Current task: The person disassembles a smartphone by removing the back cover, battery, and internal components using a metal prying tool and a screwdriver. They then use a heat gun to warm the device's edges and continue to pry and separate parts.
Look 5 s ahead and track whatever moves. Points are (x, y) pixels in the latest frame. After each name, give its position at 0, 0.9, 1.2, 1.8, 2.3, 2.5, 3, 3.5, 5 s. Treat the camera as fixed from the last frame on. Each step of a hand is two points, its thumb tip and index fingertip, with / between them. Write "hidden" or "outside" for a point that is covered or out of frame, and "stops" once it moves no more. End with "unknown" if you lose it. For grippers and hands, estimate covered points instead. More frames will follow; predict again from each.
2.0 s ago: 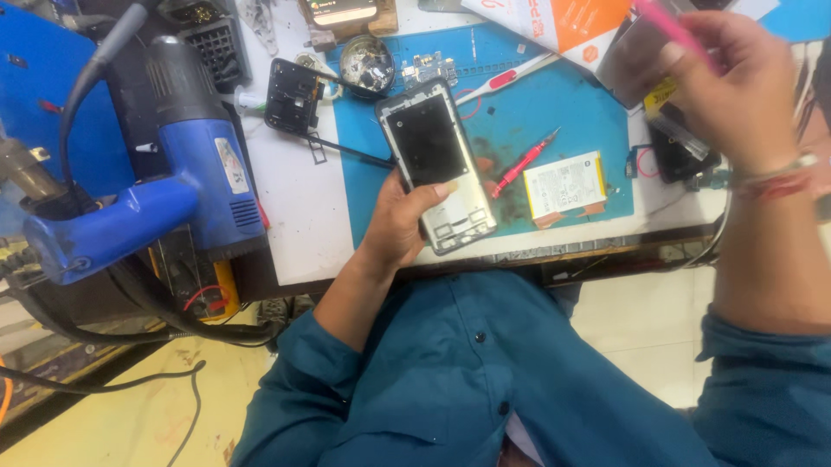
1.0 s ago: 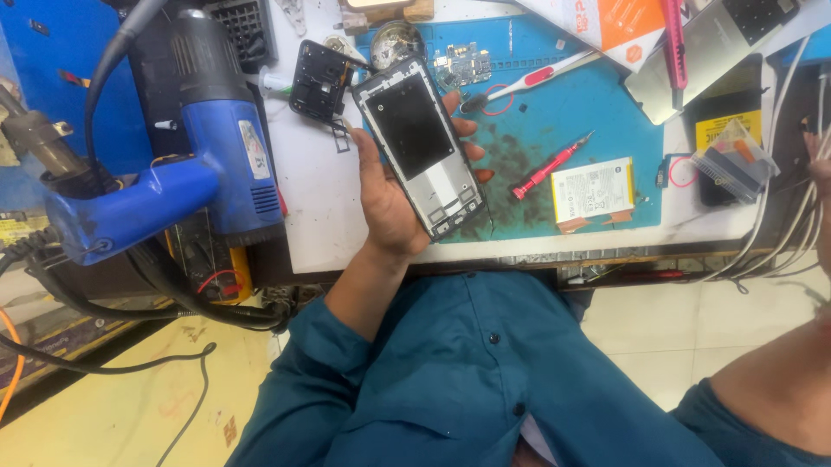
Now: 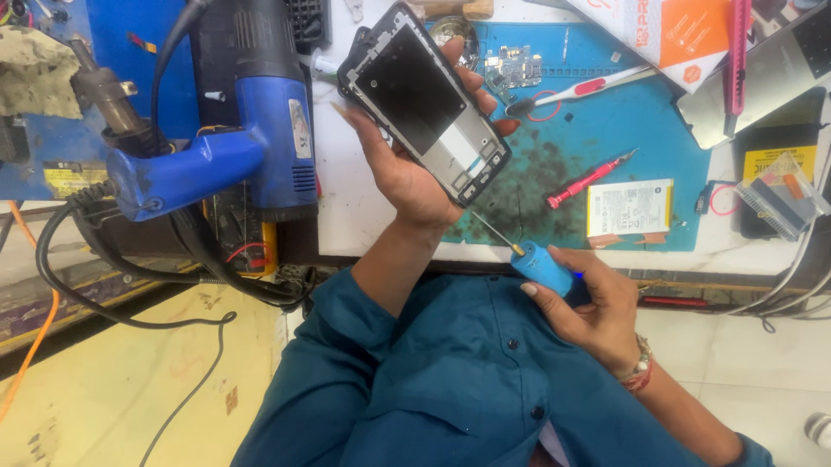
smartphone chassis with black and silver interior: (423, 106) (444, 120) (448, 126) (456, 126) (469, 136) (476, 136) (485, 143) (444, 119) (422, 136)
light blue rotary glue remover tool: (544, 269) (520, 260) (514, 257) (510, 253) (512, 253) (513, 252) (515, 251) (527, 263) (583, 238)
left hand: (344, 118)/(453, 56) (367, 132)/(471, 68) (377, 139)/(473, 75) (393, 146)/(480, 82) (414, 160)/(494, 88) (424, 165)/(500, 86) (437, 171)/(507, 91) (377, 141)/(469, 70) (348, 146)/(452, 98)
right hand: (531, 285)/(556, 250) (505, 281)/(520, 242) (498, 279)/(514, 237) (495, 277)/(510, 234) (496, 279)/(512, 234) (498, 279)/(514, 234) (502, 277)/(515, 233) (510, 281)/(533, 243) (566, 240)/(602, 214)

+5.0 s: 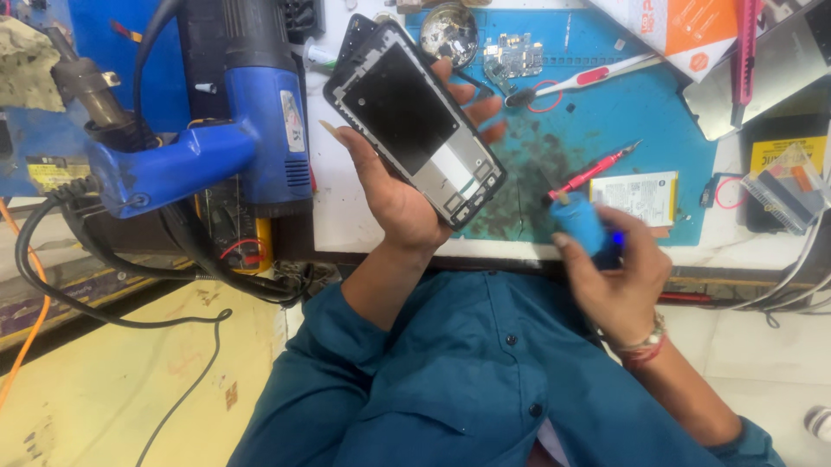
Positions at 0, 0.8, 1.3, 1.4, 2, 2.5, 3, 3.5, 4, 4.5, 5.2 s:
smartphone chassis with black and silver interior: (415, 125) (517, 208) (456, 128) (427, 120) (408, 102) (431, 116) (448, 126) (454, 131) (464, 136) (469, 148) (531, 113)
light blue rotary glue remover tool: (583, 228) (658, 157) (568, 195) (559, 205) (537, 247) (520, 242) (515, 243) (504, 240) (501, 243) (553, 280) (558, 277)
left hand: (337, 136)/(447, 84) (433, 130)/(557, 175) (382, 130)/(462, 48) (330, 124)/(439, 54) (297, 109)/(414, 44) (323, 110)/(441, 58) (348, 125)/(454, 70) (362, 132)/(467, 76) (377, 148)/(476, 82) (479, 214)/(450, 71) (556, 191)/(515, 131)
right hand: (565, 231)/(603, 204) (613, 164)/(632, 130) (545, 191)/(551, 161) (543, 212)/(555, 174) (521, 263)/(548, 226) (504, 258)/(531, 220) (497, 260)/(522, 222) (488, 258)/(512, 218) (484, 264)/(506, 220) (550, 307)/(550, 262) (541, 302)/(554, 263)

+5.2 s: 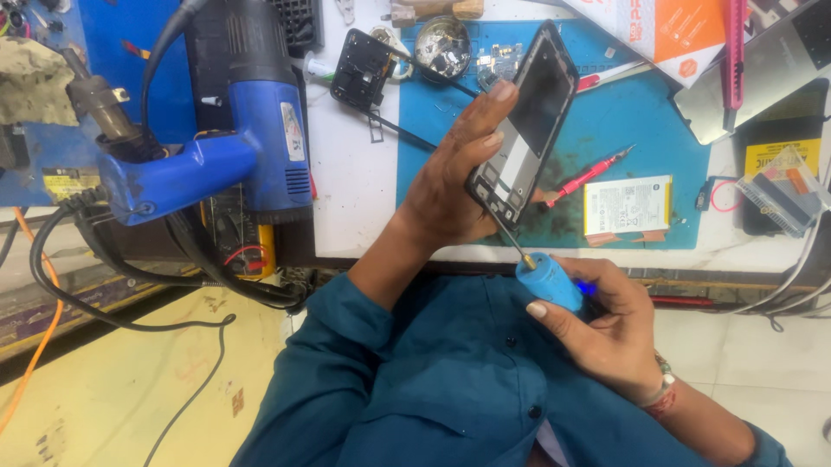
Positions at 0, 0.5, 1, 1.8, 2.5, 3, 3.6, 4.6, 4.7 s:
smartphone chassis with black and silver interior: (523, 125) (497, 128) (426, 168) (464, 199) (536, 206) (540, 194) (529, 191) stops
pink utility knife: (735, 57) (735, 57) (735, 57) (735, 57) (763, 51) (792, 47) hidden (522, 179) (521, 183)
light blue rotary glue remover tool: (553, 284) (607, 235) (722, 163) stops
white and orange phone battery: (627, 206) (627, 206) (627, 206) (628, 179) (654, 156) stops
red precision screwdriver: (587, 176) (587, 176) (587, 176) (585, 156) (556, 125) stops
left hand: (550, 200)/(507, 141) (527, 194)/(464, 133) (436, 207)/(359, 156) (452, 235)/(403, 166) (503, 244)/(487, 167) (500, 230)/(479, 144) (487, 233)/(446, 145) (481, 230)/(455, 171) (480, 230)/(456, 172)
right hand: (537, 309)/(550, 271) (590, 259)/(617, 223) (613, 196)/(650, 157) (601, 204)/(620, 175) (765, 110)/(786, 94) (815, 109)/(815, 95) (497, 175)/(491, 162) (487, 183)/(466, 164) (486, 185)/(465, 166)

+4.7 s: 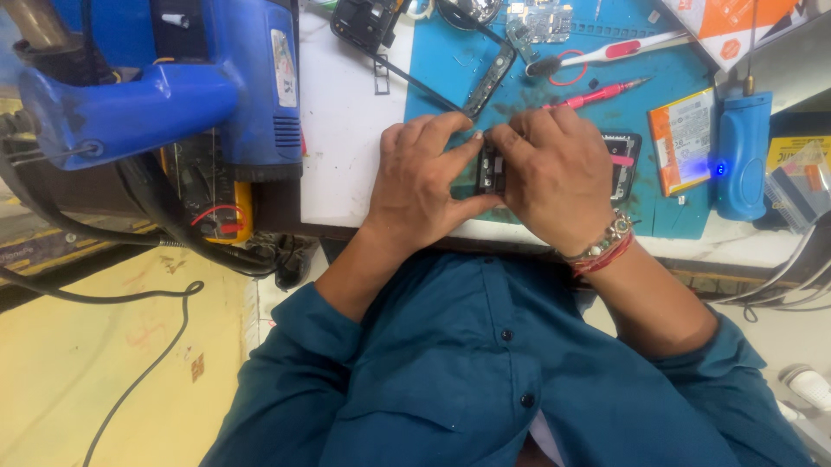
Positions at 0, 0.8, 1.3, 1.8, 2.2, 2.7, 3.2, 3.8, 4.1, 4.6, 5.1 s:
pink utility knife: (608, 158) hidden hidden (615, 154) (614, 179) (614, 183) (617, 184) (616, 179) (619, 177) (623, 174) (614, 182)
right hand: (511, 155)/(492, 131) (515, 171)/(507, 154) (504, 135)/(504, 126) (504, 136)/(503, 126) (505, 133)/(504, 126) (500, 141)/(500, 131) (500, 159)/(497, 150) (496, 181)/(489, 170) (510, 145)/(509, 135) (518, 133)/(513, 125) (504, 178)/(494, 152)

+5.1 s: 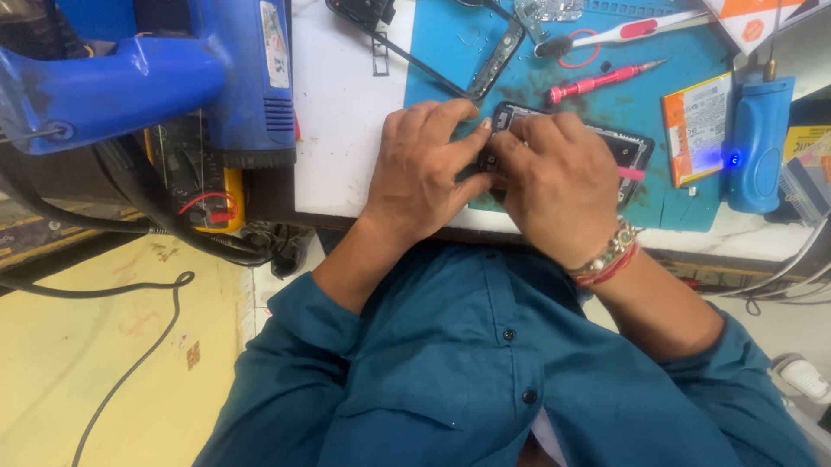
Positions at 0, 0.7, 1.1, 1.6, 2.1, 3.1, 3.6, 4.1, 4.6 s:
pink utility knife: (621, 171) hidden hidden hidden (625, 175) (625, 168) (625, 171) (625, 174) (620, 146)
left hand: (491, 184)/(487, 126) (505, 188)/(496, 127) (471, 165)/(459, 174) (498, 184)/(486, 119) (496, 183)/(486, 124) (489, 180)/(488, 124) (489, 178)/(491, 125) (492, 177)/(492, 128) (493, 186)/(487, 133)
right hand: (505, 167)/(494, 140) (537, 168)/(532, 150) (524, 164)/(518, 151) (509, 113)/(512, 103) (507, 131)/(505, 125) (497, 170)/(491, 160) (500, 165)/(493, 157) (502, 167)/(496, 152) (517, 174)/(499, 167)

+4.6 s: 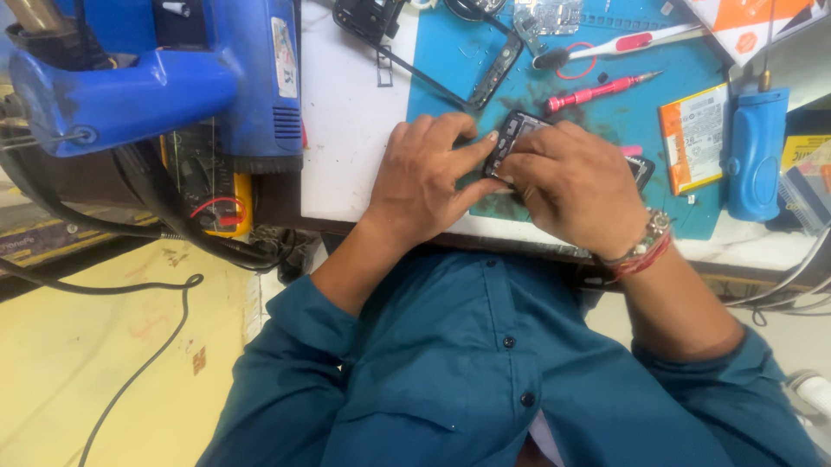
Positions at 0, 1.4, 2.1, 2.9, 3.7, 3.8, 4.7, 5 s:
smartphone chassis with black and silver interior: (567, 167) (572, 161) (569, 171) (526, 197) (543, 215) stops
pink utility knife: (626, 150) (620, 201) (723, 216) hidden hidden (680, 208) (681, 192) (676, 199)
left hand: (500, 189)/(495, 138) (493, 177)/(498, 128) (511, 191)/(498, 128) (484, 177)/(559, 180) (504, 183)/(577, 216) (504, 185)/(575, 216) (505, 188)/(575, 212) (504, 188)/(569, 211)
right hand: (524, 177)/(506, 170) (511, 175)/(499, 159) (557, 212)/(587, 142) (566, 188)/(596, 178) (568, 150)/(572, 143) (563, 143)/(566, 141) (551, 148)/(553, 144) (558, 147)/(556, 144)

